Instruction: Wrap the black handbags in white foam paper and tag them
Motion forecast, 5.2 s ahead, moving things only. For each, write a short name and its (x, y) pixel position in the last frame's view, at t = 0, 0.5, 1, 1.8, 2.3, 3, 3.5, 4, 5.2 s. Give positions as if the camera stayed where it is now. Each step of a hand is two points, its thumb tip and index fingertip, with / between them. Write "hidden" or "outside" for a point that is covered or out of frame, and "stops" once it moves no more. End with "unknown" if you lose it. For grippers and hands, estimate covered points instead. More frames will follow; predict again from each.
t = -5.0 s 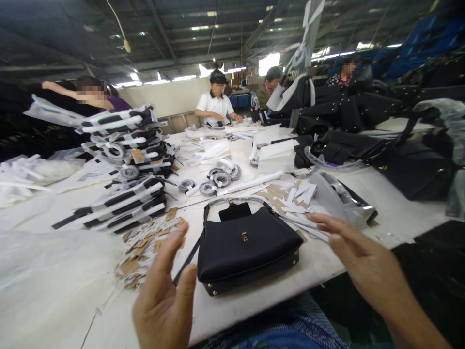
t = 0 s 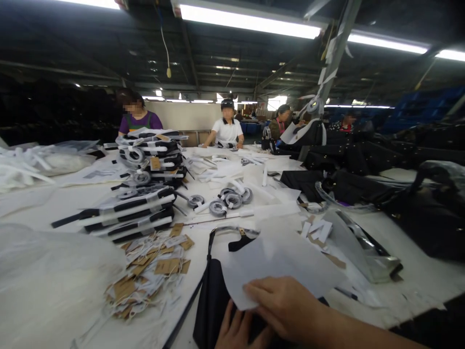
black handbag with gold clasp: (251, 296) (255, 303) (258, 306) (257, 295) (260, 294) (265, 294) (258, 296) (257, 295) (258, 287)
white foam paper sheet: (280, 264) (291, 257) (262, 282) (261, 279) (262, 280) (264, 282) (256, 287) (257, 290) (258, 276)
left hand: (262, 337)/(275, 322) outside/(278, 320) outside/(276, 329) unknown
right hand: (262, 318)/(243, 293) (283, 283)/(266, 269) (250, 319)/(238, 281) (263, 342)/(246, 314) unknown

